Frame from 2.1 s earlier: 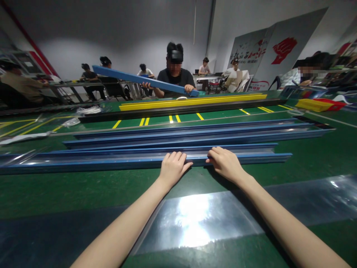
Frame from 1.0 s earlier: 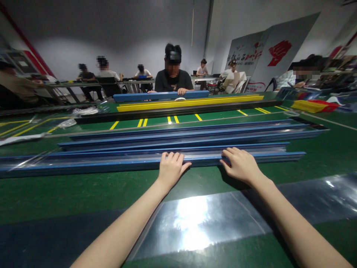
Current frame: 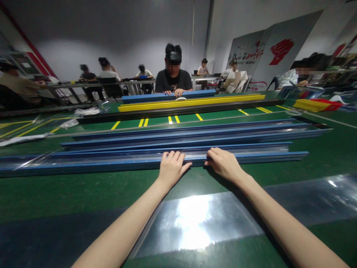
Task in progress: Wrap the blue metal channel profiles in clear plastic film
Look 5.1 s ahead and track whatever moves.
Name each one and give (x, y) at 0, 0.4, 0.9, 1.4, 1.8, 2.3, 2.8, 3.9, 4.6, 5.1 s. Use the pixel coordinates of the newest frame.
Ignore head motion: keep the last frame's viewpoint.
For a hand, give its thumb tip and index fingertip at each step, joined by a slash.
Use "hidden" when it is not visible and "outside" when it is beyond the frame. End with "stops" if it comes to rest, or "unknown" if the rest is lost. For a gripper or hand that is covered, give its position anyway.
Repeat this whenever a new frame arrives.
blue metal channel with clear film: (139, 159) (154, 158) stops
right hand: (207, 161)/(210, 160) (221, 160)/(223, 160) (215, 162)/(215, 157) (212, 161)/(212, 157) stops

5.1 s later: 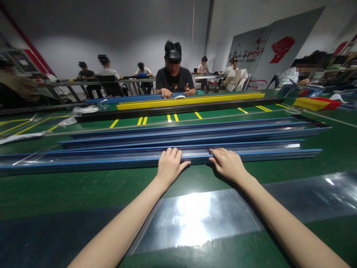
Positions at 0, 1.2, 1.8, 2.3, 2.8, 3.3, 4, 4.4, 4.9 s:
blue metal channel with clear film: (154, 156) (154, 156) (155, 156) (155, 156) (155, 156) (155, 156) (155, 157) (156, 157) (170, 156)
right hand: (211, 158)/(210, 154) (211, 158)/(210, 154) (211, 158)/(210, 154) (211, 158)/(210, 154) (211, 158)/(210, 154) (210, 158)/(211, 155) (202, 158)/(205, 159) (204, 157)/(207, 160) (219, 155)/(222, 158)

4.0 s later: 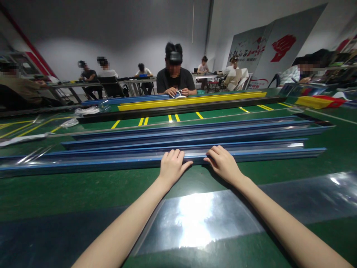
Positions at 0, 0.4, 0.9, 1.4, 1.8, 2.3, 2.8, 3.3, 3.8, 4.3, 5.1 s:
blue metal channel with clear film: (157, 157) (158, 157) (172, 156) (172, 156) (173, 156) (180, 155) stops
right hand: (204, 158)/(207, 159) (206, 157)/(209, 160) (221, 155)/(225, 157) (218, 157)/(222, 156) (210, 157)/(214, 157) (219, 155)/(222, 156) (219, 158)/(222, 156) (209, 160)/(211, 155) stops

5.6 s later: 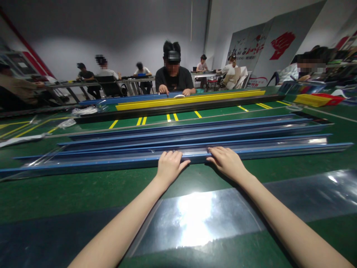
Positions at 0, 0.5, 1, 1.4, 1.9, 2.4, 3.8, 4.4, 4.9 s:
blue metal channel with clear film: (180, 156) (180, 155) (180, 155) (180, 155) (180, 156) (180, 155) (196, 154) stops
right hand: (207, 159)/(208, 153) (207, 159)/(208, 152) (207, 159)/(208, 152) (208, 159)/(208, 151) (208, 158)/(208, 152) (207, 158)/(208, 154) (221, 155)/(223, 157) (206, 159)/(211, 156) (206, 157)/(209, 157)

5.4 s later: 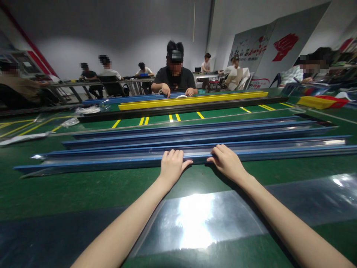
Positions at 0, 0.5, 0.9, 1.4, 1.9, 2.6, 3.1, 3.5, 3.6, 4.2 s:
blue metal channel with clear film: (199, 154) (199, 154) (199, 154) (199, 154) (198, 154) (212, 154) (218, 154) (218, 154) (217, 154) (223, 154)
left hand: (191, 162)/(182, 159) (191, 162)/(182, 158) (192, 161)/(182, 157) (192, 161)/(182, 157) (192, 162)/(182, 157) (192, 163)/(187, 155) (192, 164)/(185, 158) (192, 164)/(185, 158) (192, 164)/(185, 158) (192, 164)/(187, 154)
right hand: (208, 158)/(212, 157) (208, 158)/(212, 158) (208, 158)/(212, 158) (208, 158)/(212, 158) (202, 159)/(202, 158) (213, 156)/(213, 158) (219, 158)/(221, 157) (209, 159)/(211, 157) (208, 159)/(209, 158) (214, 156)/(215, 157)

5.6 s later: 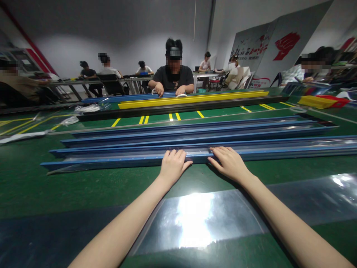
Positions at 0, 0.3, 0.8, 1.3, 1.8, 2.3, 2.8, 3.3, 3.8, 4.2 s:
right hand: (210, 159)/(210, 153) (209, 159)/(210, 153) (209, 159)/(210, 153) (209, 159)/(210, 152) (210, 159)/(209, 153) (203, 159)/(201, 156) (204, 159)/(205, 155) (201, 157)/(203, 154) (201, 156)/(205, 157) (202, 156)/(205, 158)

